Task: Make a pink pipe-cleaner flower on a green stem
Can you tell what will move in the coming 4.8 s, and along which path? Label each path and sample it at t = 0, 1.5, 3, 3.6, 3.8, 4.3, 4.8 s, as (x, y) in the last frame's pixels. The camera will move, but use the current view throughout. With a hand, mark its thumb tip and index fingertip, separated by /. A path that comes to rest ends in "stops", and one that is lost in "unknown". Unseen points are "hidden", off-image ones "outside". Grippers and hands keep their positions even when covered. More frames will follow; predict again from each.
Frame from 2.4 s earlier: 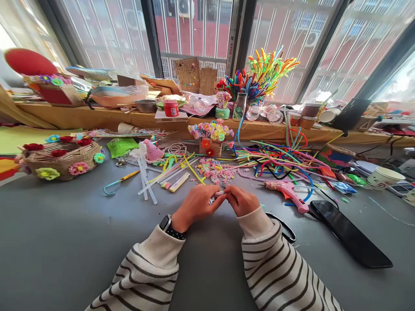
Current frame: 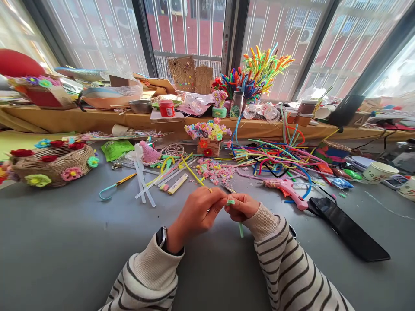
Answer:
green pipe-cleaner stem with pink pieces: (231, 204) (217, 201) (218, 197) (216, 199) (216, 198) (216, 194) (221, 197)
left hand: (225, 203)/(225, 209) (219, 197)/(214, 209) (221, 191)/(218, 194) (221, 194)/(216, 196) (221, 193)/(216, 195) (218, 187)/(218, 190) (221, 189)/(220, 192)
right hand: (230, 199)/(226, 211) (222, 200)/(224, 203) (218, 202)/(224, 205) (220, 206)/(222, 206) (223, 202)/(223, 204) (218, 198)/(221, 201) (224, 198)/(224, 204)

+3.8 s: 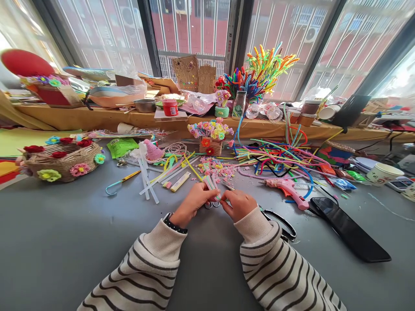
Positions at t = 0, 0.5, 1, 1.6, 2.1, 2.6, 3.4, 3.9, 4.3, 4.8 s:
green pipe-cleaner stem with pink pieces: (217, 195) (218, 191) (222, 194) (217, 189) (216, 188) (213, 185) (207, 202) (213, 211) (210, 208) (205, 204)
left hand: (222, 191)/(217, 193) (220, 185)/(219, 188) (222, 187)/(222, 189) (220, 184)/(217, 185) (218, 182)/(217, 185) (218, 182)/(214, 185) (218, 180)/(222, 188) (231, 199)/(232, 213) (228, 195)/(231, 205) (224, 191)/(226, 201)
right hand: (224, 200)/(224, 202) (219, 195)/(222, 198) (225, 196)/(225, 201) (221, 194)/(222, 198) (221, 193)/(221, 197) (221, 190)/(221, 196) (230, 181)/(228, 202) (230, 182)/(232, 192) (234, 182)/(236, 189) (236, 180)/(234, 189)

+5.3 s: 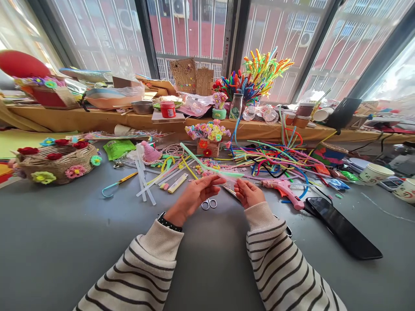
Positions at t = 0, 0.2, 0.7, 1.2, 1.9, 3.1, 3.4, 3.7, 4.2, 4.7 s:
green pipe-cleaner stem with pink pieces: (209, 169) (216, 168) (218, 169) (236, 180) (242, 187) (235, 177) (236, 170) (231, 167) (229, 161) (232, 170)
large black-handled scissors: (274, 217) (274, 217) (274, 217) (274, 217) (274, 217) (258, 213) (256, 220) (257, 226) (250, 235) (235, 239)
left hand: (213, 179)/(222, 178) (222, 184)/(227, 176) (222, 187)/(223, 196) (227, 199)/(223, 213) (228, 198)/(225, 210) (213, 183)/(215, 186) (211, 182)/(213, 181) (207, 178)/(205, 181) (204, 176)/(203, 176) (208, 177)/(205, 181)
right hand: (237, 180)/(238, 183) (226, 186)/(228, 187) (233, 181)/(226, 185) (231, 181)/(224, 191) (249, 173)/(244, 178) (270, 230)/(265, 220) (267, 236)/(267, 236) (267, 240)/(266, 246) (264, 259)/(256, 264) (248, 270)/(239, 275)

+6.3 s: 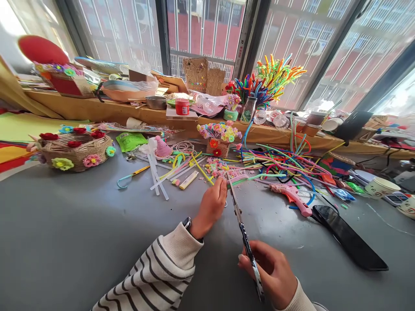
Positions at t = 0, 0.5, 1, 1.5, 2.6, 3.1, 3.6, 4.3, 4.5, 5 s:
green pipe-cleaner stem with pink pieces: (250, 177) (250, 177) (260, 191) (258, 189) (257, 188) (258, 192) (255, 191) (260, 192) stops
left hand: (228, 183)/(228, 192) (226, 182)/(227, 190) (233, 188)/(230, 199) (230, 185)/(228, 196) (230, 185)/(229, 188) (231, 187)/(232, 190) (229, 186)/(228, 190) (232, 189)/(230, 194) (228, 189)/(229, 193) (231, 190)/(230, 200)
right hand: (240, 255)/(244, 262) (242, 256)/(245, 262) (254, 263)/(253, 268) (247, 260)/(253, 268) (241, 256)/(247, 264) (242, 254)/(248, 262) (240, 257)/(246, 265) (247, 260)/(246, 268) (244, 262)/(245, 270) (245, 261)/(242, 265)

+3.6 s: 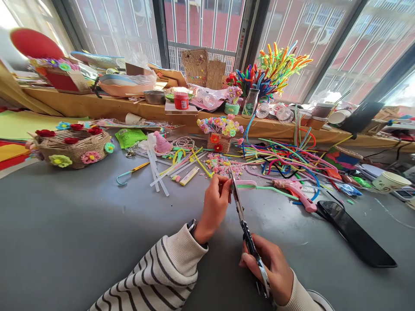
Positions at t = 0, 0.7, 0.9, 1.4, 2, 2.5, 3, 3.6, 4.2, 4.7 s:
green pipe-cleaner stem with pink pieces: (258, 187) (262, 188) (261, 188) (261, 190) (259, 187) (259, 188) (259, 188) (257, 184) (257, 185) (248, 180)
large black-handled scissors: (246, 232) (249, 233) (248, 234) (246, 233) (247, 231) (248, 231) (250, 230) (251, 228) (254, 226) (260, 222)
left hand: (230, 182)/(230, 186) (233, 185)/(231, 190) (230, 185)/(230, 189) (232, 186)/(232, 196) (230, 185)/(230, 195) (232, 185)/(230, 196) (234, 185)/(232, 197) (236, 186)/(233, 198) (236, 186)/(232, 197) (216, 172)/(217, 181)
right hand: (242, 255)/(249, 262) (249, 258)/(249, 266) (246, 260)/(248, 267) (248, 259)/(244, 262) (247, 257)/(251, 264) (248, 262)/(252, 263) (255, 255)/(256, 259) (250, 252)/(256, 256) (255, 247)/(260, 253) (253, 235)/(265, 247)

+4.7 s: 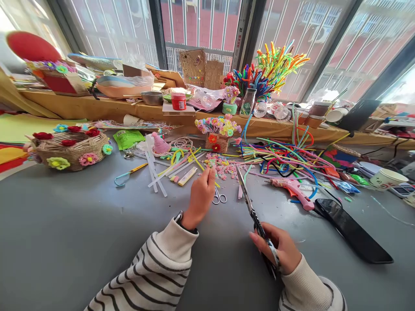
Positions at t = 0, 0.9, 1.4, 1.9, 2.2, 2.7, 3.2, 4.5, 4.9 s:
green pipe-cleaner stem with pink pieces: (245, 178) (245, 178) (245, 178) (246, 181) (240, 165) (240, 197) (226, 200) (222, 191) (221, 192)
large black-handled scissors: (256, 221) (261, 231) (290, 225) (291, 219) stops
left hand: (214, 172)/(214, 182) (210, 167)/(211, 160) (217, 168)/(212, 169) (237, 190)/(233, 192) (221, 172)/(220, 174) (220, 174)/(218, 178) (230, 179)/(229, 184) (222, 172)/(221, 172) (225, 174)/(222, 175)
right hand: (250, 234)/(262, 246) (260, 253)/(270, 255) (287, 243)/(301, 247) (297, 227)/(301, 225) (242, 191)/(239, 188) (226, 181)/(230, 191) (227, 183)/(227, 185) (234, 179)/(236, 183) (231, 179)/(232, 184)

